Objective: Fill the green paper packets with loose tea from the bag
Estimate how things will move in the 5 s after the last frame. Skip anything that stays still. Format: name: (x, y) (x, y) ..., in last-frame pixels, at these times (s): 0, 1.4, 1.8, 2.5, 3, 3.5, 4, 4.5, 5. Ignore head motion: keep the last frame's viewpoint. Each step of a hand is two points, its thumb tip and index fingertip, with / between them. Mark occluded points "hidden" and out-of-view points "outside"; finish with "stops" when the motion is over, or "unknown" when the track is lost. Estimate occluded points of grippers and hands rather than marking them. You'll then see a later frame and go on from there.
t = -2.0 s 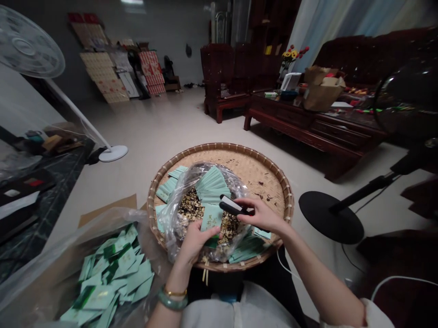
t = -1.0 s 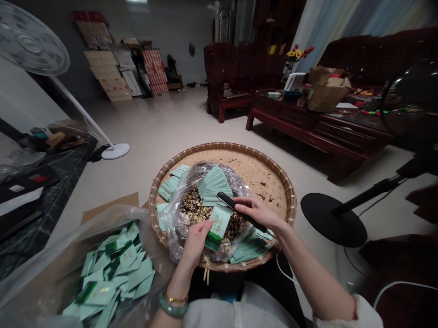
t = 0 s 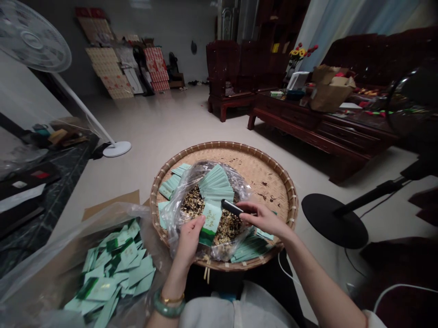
black handheld heat sealer: (243, 214) (242, 226) stops
green paper packet: hidden (216, 202) (216, 202) (216, 201) (212, 221) (213, 225) (213, 217) (214, 220) (208, 217)
right hand: (239, 214)/(234, 206) (230, 201)/(229, 197) (228, 203)/(227, 195) (230, 196)/(226, 198) (222, 209)/(217, 194) (218, 216)/(218, 217) (224, 215)/(224, 217) (225, 211)/(219, 221) (210, 213)/(211, 225)

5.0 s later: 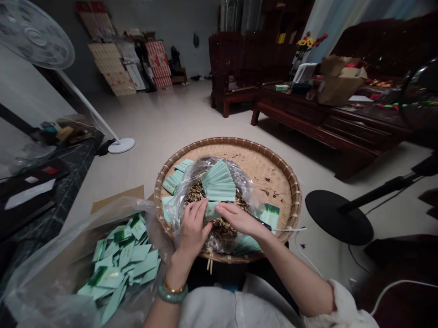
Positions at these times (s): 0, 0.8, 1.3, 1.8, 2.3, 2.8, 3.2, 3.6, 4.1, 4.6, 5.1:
green paper packet: (211, 211) (201, 209) (199, 208) (199, 208) (205, 205) (209, 205) (209, 207) (210, 208) (209, 208) (205, 210) (210, 210)
left hand: (209, 219)/(211, 199) (200, 215)/(197, 199) (199, 213)/(195, 200) (198, 213)/(194, 199) (203, 211)/(200, 197) (207, 211)/(206, 196) (210, 213)/(207, 196) (212, 214)/(208, 197) (212, 214)/(207, 197) (207, 216)/(201, 200) (211, 214)/(206, 200)
right hand: (214, 207)/(214, 219) (221, 226)/(205, 218) unknown

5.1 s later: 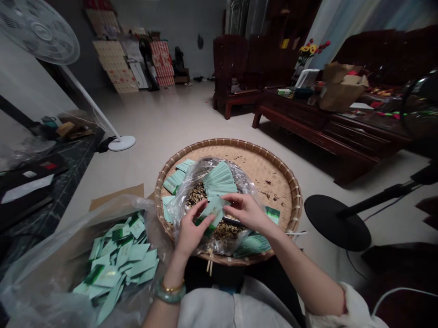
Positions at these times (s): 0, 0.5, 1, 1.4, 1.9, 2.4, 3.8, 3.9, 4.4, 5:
black handheld heat sealer: (243, 223) (243, 223) (243, 223) (243, 223) (246, 220) (246, 220) (236, 208) stops
green paper packet: (212, 211) (213, 221) (218, 229) (220, 228) (214, 220) (214, 220) (216, 223) (218, 221) (216, 220) (213, 220)
left hand: (213, 216)/(208, 201) (209, 209)/(209, 210) (217, 212)/(216, 214) (224, 218)/(223, 214) (223, 219)/(222, 216) (224, 220)/(222, 216) (214, 221)/(218, 230) (214, 221)/(218, 230) (214, 220)/(217, 230) (210, 219)/(214, 227)
right hand: (222, 208)/(217, 203) (220, 212)/(224, 214) (219, 207)/(223, 212) (217, 209)/(222, 213) (242, 226)/(238, 208) (243, 227)/(238, 206) (235, 214)/(230, 206) (239, 211)/(233, 204) stops

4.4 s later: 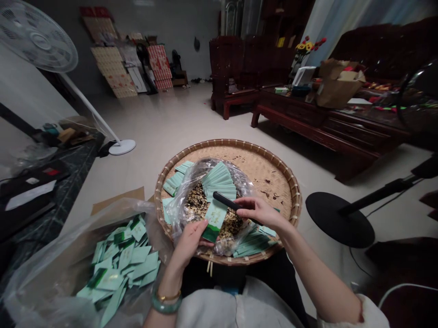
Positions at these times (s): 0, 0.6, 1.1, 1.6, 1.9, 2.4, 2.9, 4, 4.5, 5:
black handheld heat sealer: (237, 209) (236, 208) (242, 226) stops
green paper packet: (214, 220) (211, 220) (214, 220) (218, 225) (154, 220) hidden hidden hidden hidden hidden
green paper packet: hidden hidden hidden (220, 199) (220, 199) (219, 204) (212, 207) (209, 210) (212, 211) (211, 212)
left hand: (211, 220)/(216, 230) (208, 219)/(212, 228) (210, 222)/(215, 231) (214, 225)/(215, 237) (160, 233)/(172, 211) (197, 210)/(198, 205) (216, 215)/(211, 215) (215, 216)/(212, 215) (218, 218)/(216, 218) (218, 218)/(216, 218)
right hand: (235, 213)/(230, 205) (236, 213)/(232, 205) (236, 206)/(230, 206) (220, 199)/(224, 208) (234, 192)/(232, 192) (235, 197)/(231, 199) (230, 201)/(226, 188) (226, 205)/(221, 193) (228, 204)/(225, 194) (230, 205)/(225, 203)

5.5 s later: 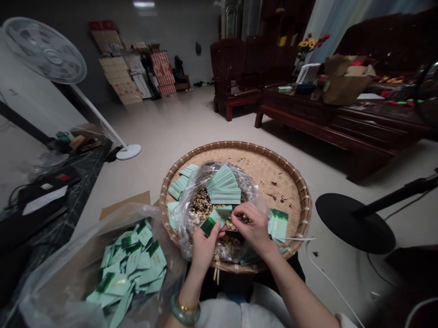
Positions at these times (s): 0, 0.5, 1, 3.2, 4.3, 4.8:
green paper packet: (216, 220) (218, 221) (223, 222) (195, 219) (211, 211) (206, 209)
left hand: (221, 222)/(221, 221) (210, 219)/(217, 212) (201, 217)/(206, 208) (203, 224)/(191, 209) (216, 217)/(209, 201) (213, 216)/(203, 201)
right hand: (235, 213)/(233, 217) (227, 220)/(224, 218) (235, 211)/(228, 225) (214, 211)/(206, 204) (218, 204)/(210, 200) (226, 197)/(218, 195)

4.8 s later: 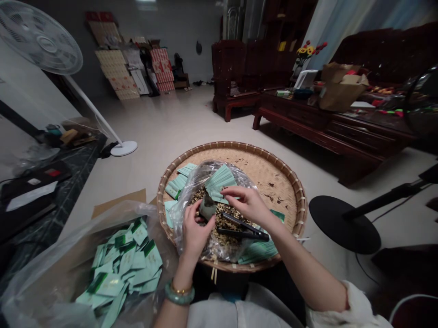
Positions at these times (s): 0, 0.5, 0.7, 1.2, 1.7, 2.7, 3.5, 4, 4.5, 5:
black handheld heat sealer: (244, 229) (244, 229) (244, 229) (244, 229) (244, 229) (244, 229) (245, 219) (247, 208) (236, 210) (238, 207)
green paper packet: (207, 209) (200, 209) (200, 209) (199, 210) (207, 212) (213, 213) (209, 210) (212, 221) (218, 227) (218, 223)
left hand: (212, 215)/(203, 200) (208, 213)/(195, 201) (207, 214)/(194, 201) (205, 214)/(192, 201) (211, 217)/(203, 201) (217, 218)/(207, 200) (213, 215)/(211, 211) (222, 223)/(216, 218) (229, 230)/(224, 223) (213, 216)/(217, 217)
right hand: (227, 197)/(219, 194) (228, 233)/(219, 233) (217, 229)/(205, 221) (216, 232)/(207, 228) (227, 215)/(223, 213) (221, 205)/(217, 205) (236, 226)/(235, 206) (244, 214)/(240, 200) (233, 214)/(227, 207) (234, 209)/(230, 202)

